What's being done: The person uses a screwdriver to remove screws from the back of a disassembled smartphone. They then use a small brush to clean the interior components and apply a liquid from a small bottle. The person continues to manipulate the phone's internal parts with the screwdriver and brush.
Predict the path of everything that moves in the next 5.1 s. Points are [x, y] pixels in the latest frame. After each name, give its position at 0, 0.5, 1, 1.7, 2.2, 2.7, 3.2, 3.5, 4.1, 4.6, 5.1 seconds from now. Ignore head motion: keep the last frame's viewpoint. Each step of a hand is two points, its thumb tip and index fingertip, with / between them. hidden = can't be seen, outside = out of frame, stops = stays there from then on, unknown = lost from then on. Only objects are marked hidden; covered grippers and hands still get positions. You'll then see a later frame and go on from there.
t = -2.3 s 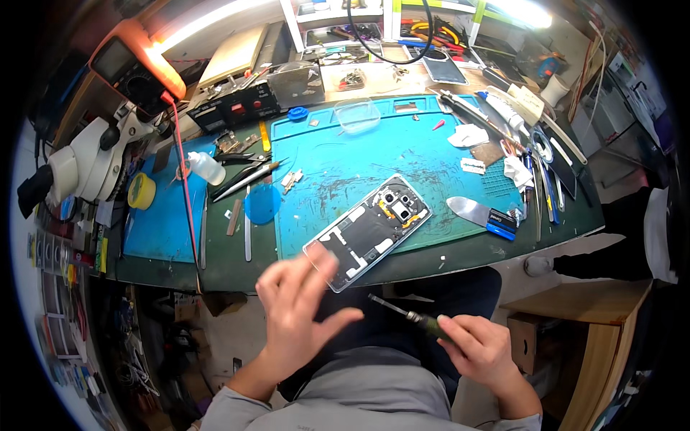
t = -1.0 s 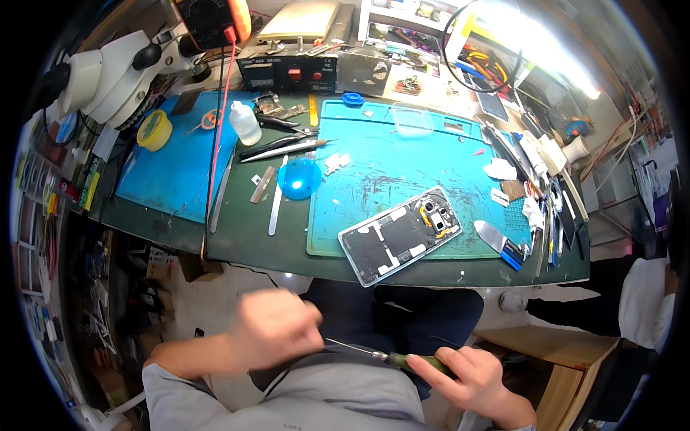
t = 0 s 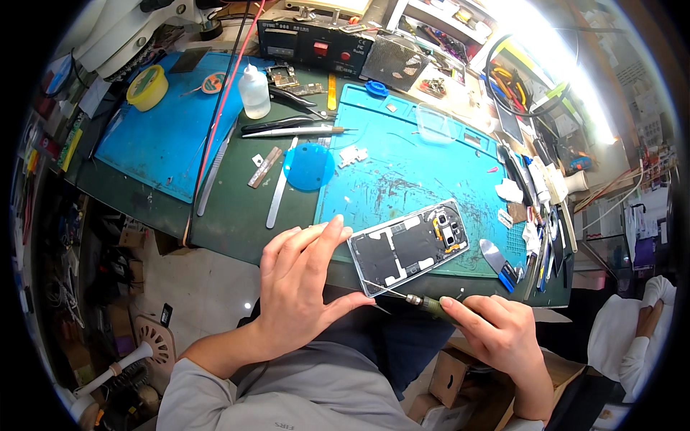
green electric rotary tool: [437, 308] [438, 316] [442, 321] [433, 279] [429, 285] [431, 282] [443, 276] [450, 275] [414, 250] [411, 249] [407, 246]
left hand: [370, 304]/[335, 217] [372, 301]/[336, 216] [371, 300]/[334, 216] [374, 303]/[332, 215] [374, 304]/[331, 214] [372, 304]/[330, 214] [368, 294]/[336, 207] [360, 259]/[365, 190] [345, 246]/[378, 200] [337, 235]/[385, 200] [330, 238]/[377, 216]
right hand: [466, 323]/[448, 302] [471, 333]/[445, 309] [469, 336]/[454, 314] [459, 305]/[442, 275] [461, 306]/[436, 276] [461, 305]/[438, 274] [457, 301]/[448, 265] [458, 300]/[458, 263] [391, 290]/[414, 251] [389, 283]/[414, 249] [386, 283]/[409, 250]

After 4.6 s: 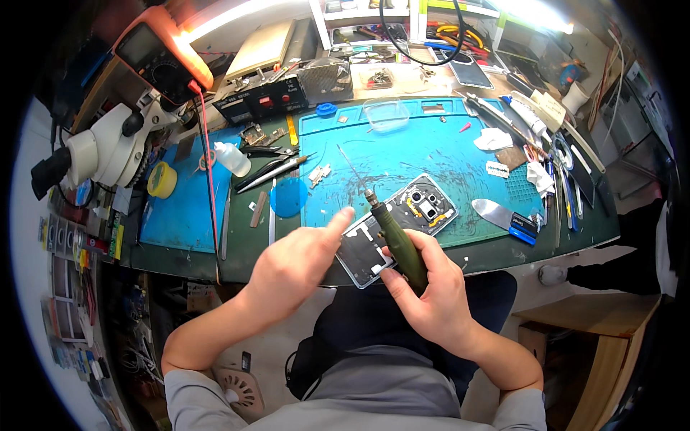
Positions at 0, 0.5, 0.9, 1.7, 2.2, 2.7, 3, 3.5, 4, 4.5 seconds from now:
green electric rotary tool: [395, 236] [389, 235] [384, 242] [376, 236] [373, 238] [378, 234] [400, 266] [426, 281] [415, 330] [454, 331]
left hand: [327, 244]/[344, 202] [326, 248]/[343, 218] [324, 238]/[344, 202] [322, 235]/[335, 190] [323, 232]/[337, 202] [289, 209]/[297, 201] [264, 335]/[269, 329] [335, 273]/[329, 252] [316, 317]/[316, 314] [264, 289]/[262, 286]
right hand: [383, 273]/[397, 234] [379, 273]/[394, 237] [378, 276]/[391, 239] [376, 270]/[388, 234] [376, 271]/[386, 234] [376, 270]/[388, 234] [405, 300]/[406, 251] [456, 300]/[425, 275] [463, 342]/[411, 328] [486, 342]/[442, 323]

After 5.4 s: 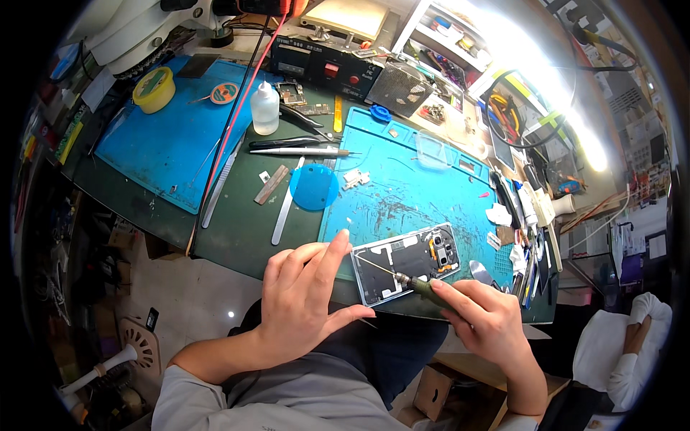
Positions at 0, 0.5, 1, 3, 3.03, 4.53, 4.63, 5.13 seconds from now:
opened smartphone with exposed internals: [405, 264] [406, 263] [405, 263] [406, 260] [407, 258] [379, 242] [382, 243] [390, 245]
green electric rotary tool: [426, 290] [424, 294] [426, 301] [467, 346] [467, 346] [439, 285] stops
left hand: [370, 317]/[340, 231] [371, 314]/[342, 230] [371, 312]/[340, 230] [355, 297]/[384, 235] [356, 298]/[385, 232] [363, 267]/[367, 242] stops
right hand: [448, 311]/[434, 282] [449, 315]/[431, 287] [450, 324]/[435, 299] [458, 363]/[475, 343] [457, 363]/[475, 342] [433, 314]/[448, 280] stops

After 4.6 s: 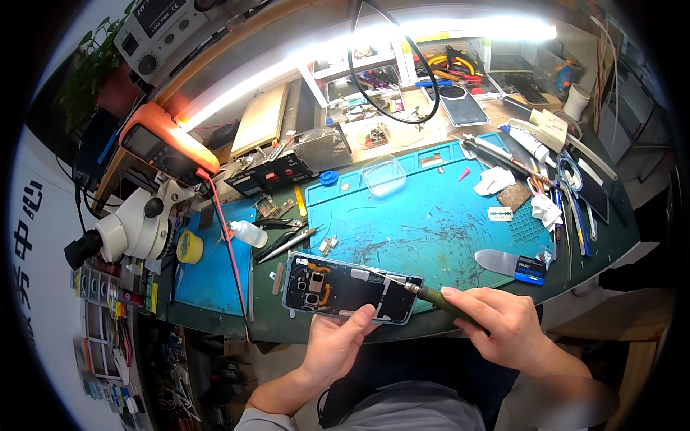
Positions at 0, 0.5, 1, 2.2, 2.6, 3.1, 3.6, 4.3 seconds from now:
opened smartphone with exposed internals: [351, 290] [353, 290] [362, 288] [394, 286] stops
green electric rotary tool: [437, 300] [435, 299] [472, 266] [477, 246] stops
phone back cover with round camera module: [461, 107] [461, 107] [461, 107] [469, 106] [521, 196] [413, 227] [400, 213] [560, 182]
left hand: [368, 309]/[366, 285] [369, 309]/[367, 286] [376, 307]/[377, 282] [343, 225]/[333, 191] [391, 243]/[396, 205] [362, 187]/[441, 203] [344, 180]/[419, 182] [526, 150]/[567, 158]
right hand: [460, 323]/[444, 291] [461, 322]/[441, 292] [466, 304]/[471, 252] [477, 115]/[483, 115] [523, 241]/[524, 229] [518, 257]/[517, 244] [581, 210]/[589, 183] [590, 204]/[590, 187]

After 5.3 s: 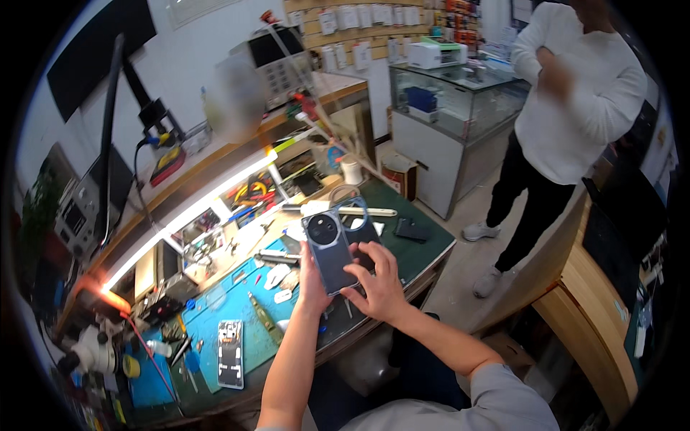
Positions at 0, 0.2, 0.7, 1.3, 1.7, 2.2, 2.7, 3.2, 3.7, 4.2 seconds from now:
phone back cover with round camera module: [330, 252] [332, 251] [327, 251] [330, 248] [330, 245] [312, 249] [336, 254] [330, 274] [343, 285] [332, 363]
dark blue phone case with round cutout: [359, 224] [362, 225] [362, 231] [360, 225] [365, 224] [377, 253] [369, 257] stops
left hand: [300, 241]/[341, 236] [301, 241]/[341, 237] [291, 241]/[332, 232] [295, 241]/[337, 231] [294, 241]/[336, 228] [279, 248]/[318, 225] [352, 260]/[348, 248] [303, 280]/[340, 251] [330, 278]/[354, 250] [359, 386]/[307, 349]
right hand: [342, 290]/[348, 268] [345, 288]/[349, 268] [370, 270]/[374, 249] [376, 264]/[378, 248] [354, 278]/[356, 256] [389, 244]/[395, 240] [360, 268]/[363, 254] [344, 326]/[350, 295] [440, 299]/[460, 258] [378, 369]/[366, 329]

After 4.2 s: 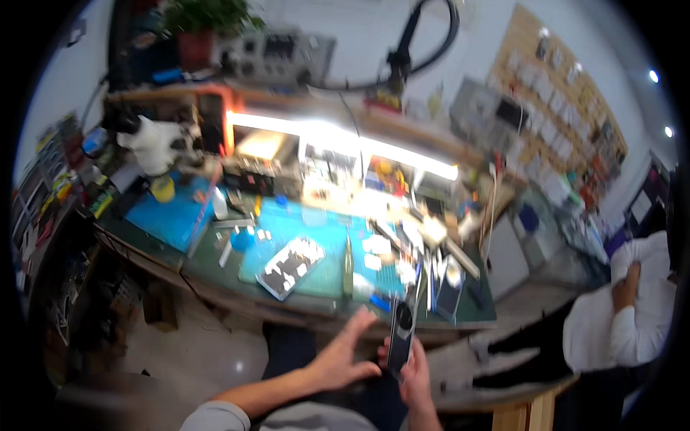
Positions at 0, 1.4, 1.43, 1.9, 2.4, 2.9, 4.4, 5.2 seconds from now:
opened smartphone with exposed internals: [290, 266] [290, 266] [290, 266] [290, 266] [290, 266] [290, 266] [292, 281] [291, 267]
green electric rotary tool: [348, 267] [348, 267] [348, 267] [348, 267] [364, 271] [437, 327] [379, 292] [361, 322]
phone back cover with round camera module: [401, 334] [373, 230] [374, 225] [367, 225] stops
left hand: [378, 368]/[368, 314] [230, 280]/[227, 265] [231, 277]/[228, 260] [245, 274]/[236, 252] [253, 281]/[247, 261] [287, 305]/[267, 251] [275, 321]/[262, 269] [287, 334]/[266, 327]
right hand: [405, 365]/[407, 332] [384, 241]/[396, 231] [383, 239]/[396, 230] [390, 247]/[402, 238] [357, 288]/[370, 271] [426, 333]/[439, 320] [377, 316]/[387, 286] [362, 337]/[358, 324]

